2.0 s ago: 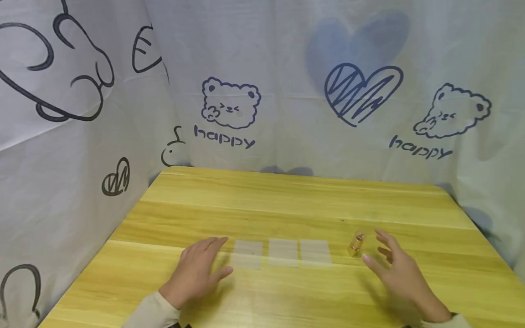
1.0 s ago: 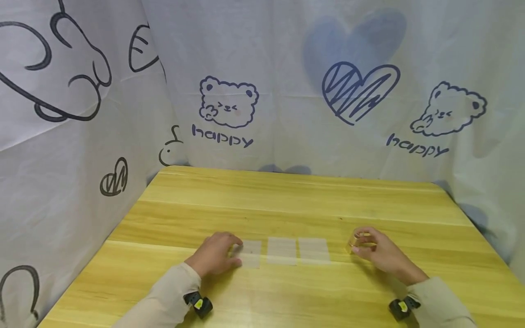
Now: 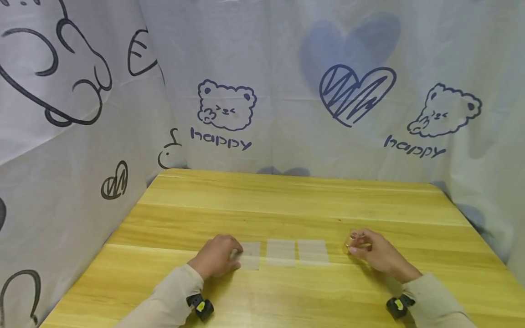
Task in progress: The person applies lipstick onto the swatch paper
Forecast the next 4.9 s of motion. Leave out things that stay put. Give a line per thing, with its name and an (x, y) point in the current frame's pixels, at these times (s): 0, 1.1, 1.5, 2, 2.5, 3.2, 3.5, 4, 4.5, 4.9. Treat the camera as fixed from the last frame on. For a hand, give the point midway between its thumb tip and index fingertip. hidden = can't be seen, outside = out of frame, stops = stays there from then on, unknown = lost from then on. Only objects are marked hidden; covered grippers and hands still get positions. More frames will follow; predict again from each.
red lipstick in silver tube: (353, 241) (348, 239) (345, 235) (331, 240) (322, 243) (308, 247) (303, 246) stops
clear lipstick cap: (349, 245) (345, 244) (337, 231) (320, 236) (310, 241) (295, 248) (291, 247) (288, 248) (285, 250) (282, 249)
left hand: (241, 254) (244, 253) (256, 246) (268, 243) (280, 241) (289, 241) (290, 243) (289, 247) (287, 251) (282, 250)
right hand: (342, 241) (338, 238) (332, 235) (321, 238) (312, 240) (300, 240) (297, 241) stops

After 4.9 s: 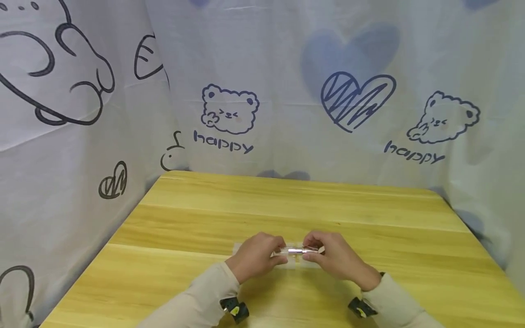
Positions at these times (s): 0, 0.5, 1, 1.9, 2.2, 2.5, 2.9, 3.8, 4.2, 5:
red lipstick in silver tube: (304, 251) (310, 247) (316, 245) (321, 243) (322, 245) (321, 245) (321, 244) (321, 243) (318, 242) (303, 239)
clear lipstick cap: (283, 251) (280, 251) (279, 253) (277, 258) (276, 263) (275, 268) (275, 271) (273, 273) (272, 279) hidden
left hand: (283, 253) (277, 251) (277, 251) (276, 261) (276, 266) (275, 271) (274, 273) (275, 272) (282, 255) (296, 229)
right hand: (298, 248) (305, 243) (310, 242) (318, 242) (318, 243) (317, 244) (317, 244) (317, 243) (314, 241) (302, 238)

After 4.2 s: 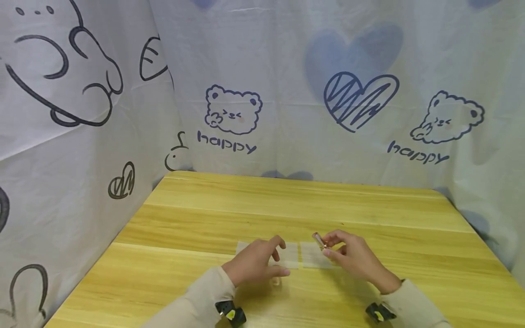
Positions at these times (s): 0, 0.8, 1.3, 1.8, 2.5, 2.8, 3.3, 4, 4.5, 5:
red lipstick in silver tube: (322, 242) (306, 239) (304, 237) (303, 235) (304, 234) (304, 233) (304, 234) (303, 233) (303, 233) (300, 226)
left hand: (285, 255) (299, 228) (296, 225) (293, 225) (295, 225) (294, 224) (295, 225) (295, 225) (294, 225) (280, 217)
right hand: (317, 241) (305, 238) (301, 238) (301, 235) (303, 234) (301, 231) (303, 232) (303, 233) (301, 230) (301, 225)

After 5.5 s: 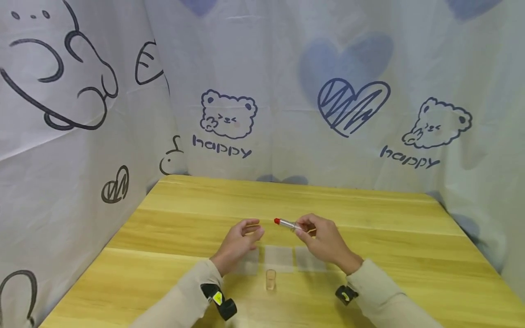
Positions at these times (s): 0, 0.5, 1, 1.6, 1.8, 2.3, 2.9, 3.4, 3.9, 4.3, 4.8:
red lipstick in silver tube: (292, 226) (284, 229) (281, 231) (278, 233) (276, 235) (273, 236) (267, 239) (262, 239) stops
left hand: (261, 221) (250, 227) (243, 246) (241, 256) (241, 254) (242, 249) stops
right hand: (292, 225) (284, 228) (280, 230) (276, 231) (274, 232) (271, 234) (266, 236) (261, 235) stops

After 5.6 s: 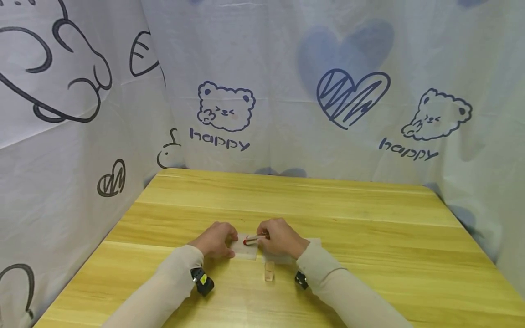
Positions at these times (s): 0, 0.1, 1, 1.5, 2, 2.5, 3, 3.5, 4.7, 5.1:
red lipstick in silver tube: (258, 239) (258, 240) (254, 247) (253, 248) (260, 238) (275, 231) (289, 230) (293, 231) (290, 233) (290, 235)
white swatch paper square: (277, 258) (277, 258) (277, 258) (277, 258) (277, 258) (277, 258) (277, 258) (279, 250) stops
left hand: (236, 243) (236, 243) (236, 243) (237, 243) (237, 244) (247, 239) (261, 240) (268, 245) stops
right hand: (256, 235) (256, 235) (254, 243) (254, 243) (261, 234) (274, 228) (287, 228) (291, 228) (288, 229) (288, 232)

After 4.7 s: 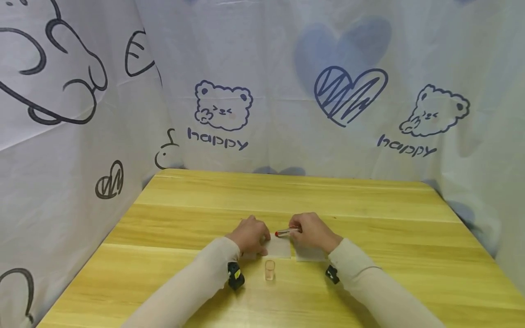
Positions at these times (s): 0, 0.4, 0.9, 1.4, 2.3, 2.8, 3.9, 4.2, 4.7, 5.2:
red lipstick in silver tube: (290, 231) (290, 234) (289, 236) (288, 239) (287, 248) (290, 244) (316, 229) (319, 231) stops
left hand: (267, 243) (266, 244) (267, 243) (267, 243) (266, 243) (267, 244) (288, 243) (293, 248) (294, 252) (294, 253)
right hand: (287, 228) (287, 231) (286, 233) (286, 235) (286, 243) (290, 239) (312, 227) (316, 228) (316, 231) (316, 233)

